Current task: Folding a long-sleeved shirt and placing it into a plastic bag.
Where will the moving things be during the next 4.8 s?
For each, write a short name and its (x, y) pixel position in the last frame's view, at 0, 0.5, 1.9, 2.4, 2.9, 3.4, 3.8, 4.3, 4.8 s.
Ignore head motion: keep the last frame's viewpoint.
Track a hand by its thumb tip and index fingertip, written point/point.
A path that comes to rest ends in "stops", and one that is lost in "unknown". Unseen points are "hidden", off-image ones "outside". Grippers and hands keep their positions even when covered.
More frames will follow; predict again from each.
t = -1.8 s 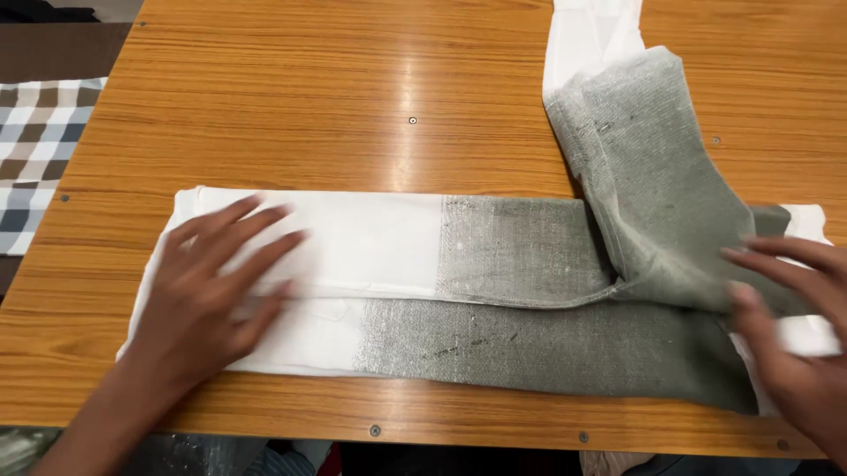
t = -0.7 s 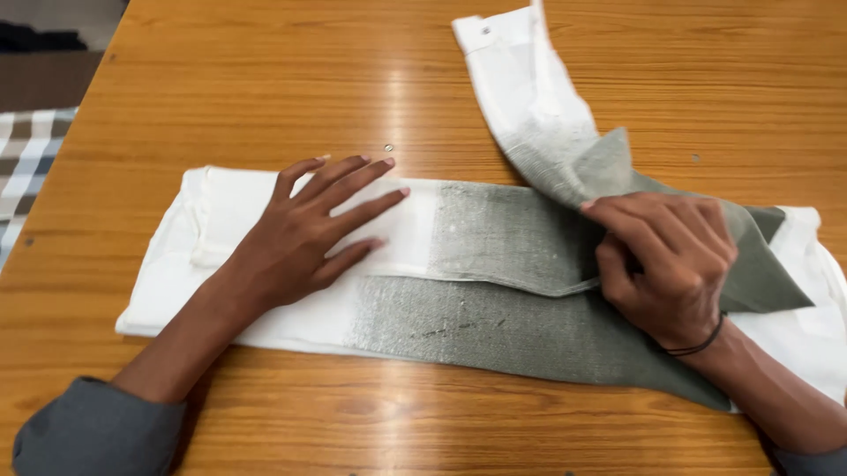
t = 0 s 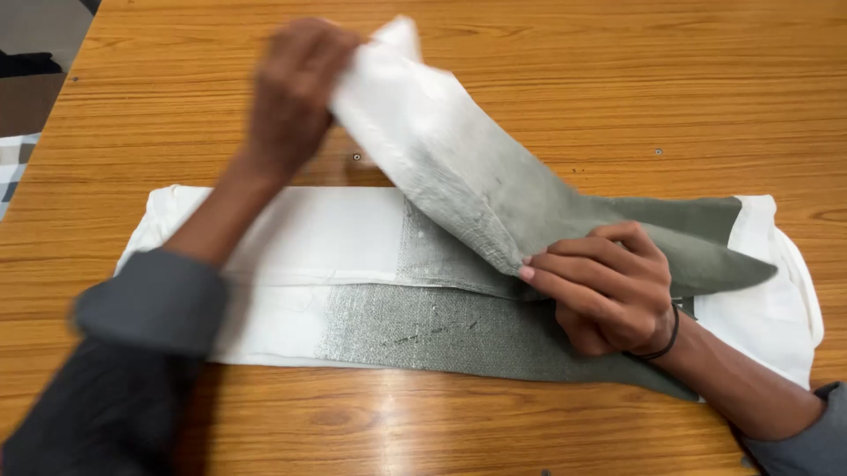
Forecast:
white and grey-green long-sleeved shirt: (470, 280) (465, 285) (456, 271) (451, 255) (463, 236) (467, 212) (461, 110) (433, 118) (439, 123)
left hand: (353, 86)/(368, 61) (197, 263)/(254, 223) (366, 285)/(386, 222) (348, 276)/(349, 249) (263, 241)/(267, 178) (273, 212)/(264, 169) (335, 260)/(307, 238) (414, 341)/(419, 301) (404, 334)/(437, 298)
right hand: (562, 277)/(532, 273) (524, 274)/(510, 229) (527, 261)/(526, 192) (516, 286)/(504, 218) (550, 256)/(543, 182) (546, 239)/(541, 184) (564, 99)/(535, 69) (523, 242)/(512, 196) (517, 270)/(491, 235)

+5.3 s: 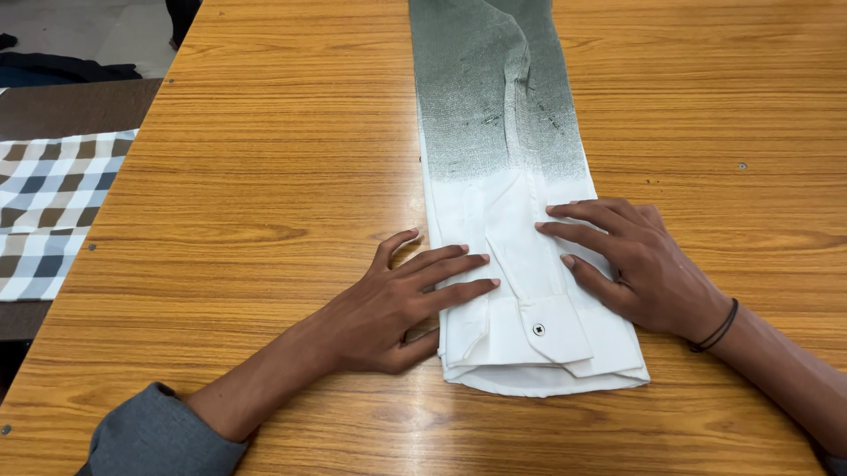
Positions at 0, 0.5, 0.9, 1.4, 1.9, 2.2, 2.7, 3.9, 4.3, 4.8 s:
left hand: (438, 331)/(492, 286) (455, 359)/(498, 296) (453, 343)/(498, 294) (446, 347)/(494, 299) (448, 353)/(493, 300) (453, 357)/(497, 296) (456, 375)/(499, 299) stops

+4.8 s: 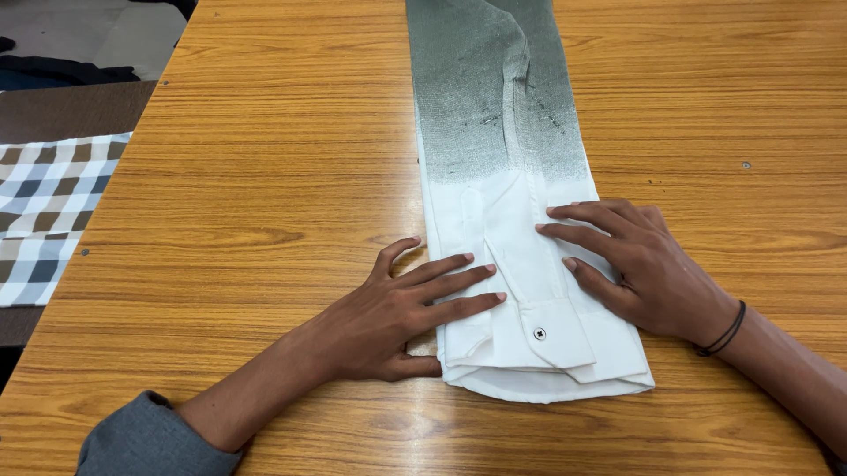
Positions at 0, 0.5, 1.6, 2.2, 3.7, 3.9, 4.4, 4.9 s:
white and grey-green long-sleeved shirt: (496, 115) (496, 115) (479, 122) (494, 205) (500, 211) stops
left hand: (453, 383)/(499, 303) (454, 381)/(498, 303) (408, 262)/(416, 273) (451, 410)/(462, 352) (405, 238)/(406, 194) (450, 284)/(457, 219) (495, 366)/(498, 258) (497, 374)/(516, 293)
right hand: (575, 267)/(548, 232) (573, 268)/(546, 233) (551, 362)/(536, 247) (603, 410)/(571, 357) (548, 289)/(553, 202) (546, 330)/(542, 229) (525, 380)/(516, 250) (544, 306)/(555, 214)

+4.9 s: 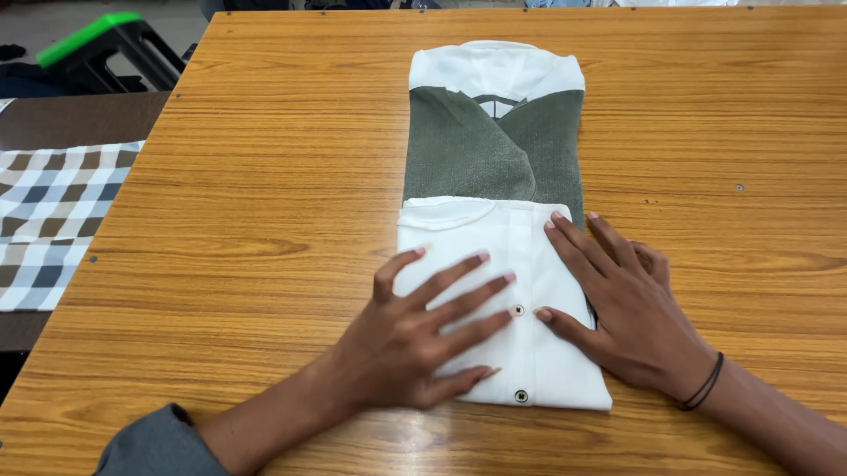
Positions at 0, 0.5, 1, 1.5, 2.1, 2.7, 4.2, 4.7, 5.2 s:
white and grey-green long-sleeved shirt: (495, 222) (493, 222) (495, 225) (485, 200) (475, 229) (461, 230) (532, 303) (524, 300) (529, 246)
left hand: (493, 383)/(512, 303) (489, 421)/(538, 390) (484, 415)/(532, 396) (439, 299)/(437, 288) (444, 86)/(441, 97) (525, 191)/(483, 152) (499, 348)/(508, 272) (464, 299)/(455, 222) (407, 236)/(434, 194)
right hand: (540, 316)/(552, 227) (546, 297)/(562, 226) (549, 298)/(570, 226) (574, 331)/(552, 230) (529, 350)/(513, 320) (533, 304)/(527, 277) (549, 282)/(558, 203) (551, 284)/(560, 203) (560, 270)/(558, 195)

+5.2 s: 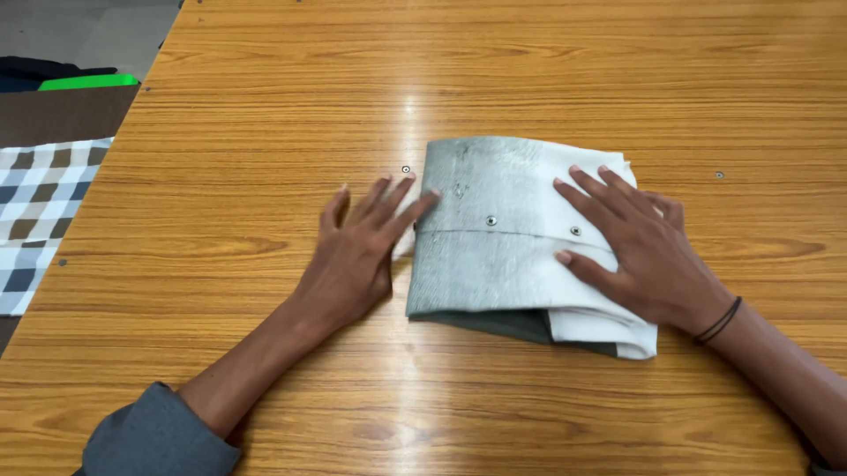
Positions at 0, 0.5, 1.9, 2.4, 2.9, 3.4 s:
white and grey-green long-sleeved shirt: (527, 241) (523, 254) (493, 225) (519, 267) (516, 290) (519, 232)
left hand: (403, 232)/(430, 189) (440, 295)/(500, 281) (413, 249)/(414, 228) (415, 216)/(384, 241) (426, 256)/(416, 237) (413, 242)/(415, 234)
right hand: (559, 264)/(556, 188) (562, 262)/(554, 196) (582, 286)/(565, 246) (583, 228)/(588, 255) (571, 261)/(579, 260) (587, 272)/(563, 223)

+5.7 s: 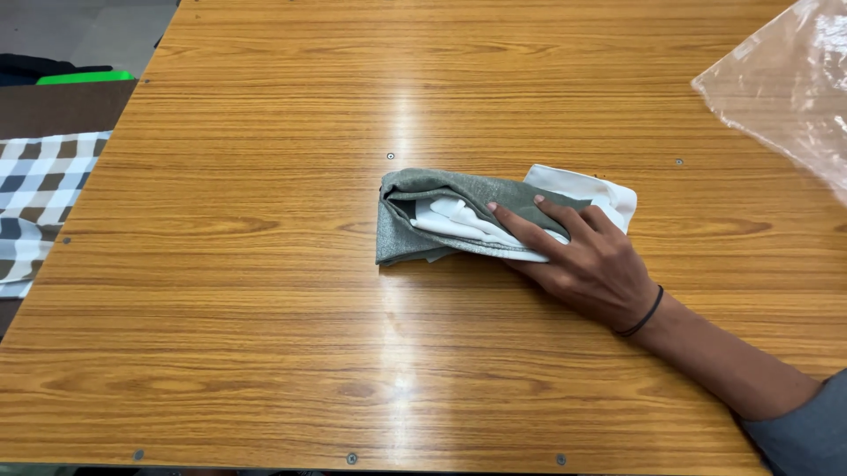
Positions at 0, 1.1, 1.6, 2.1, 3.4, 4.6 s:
white and grey-green long-sleeved shirt: (500, 218) (499, 217) (566, 136) (678, 58) (673, 91) (622, 76)
clear plastic bag: hidden hidden (196, 170) (372, 146) (352, 120) (353, 136)
right hand: (507, 267)/(506, 230) (508, 262)/(497, 236) (554, 171)/(541, 157) (658, 120)/(658, 93) (682, 127)/(664, 121) (648, 135)/(633, 120)

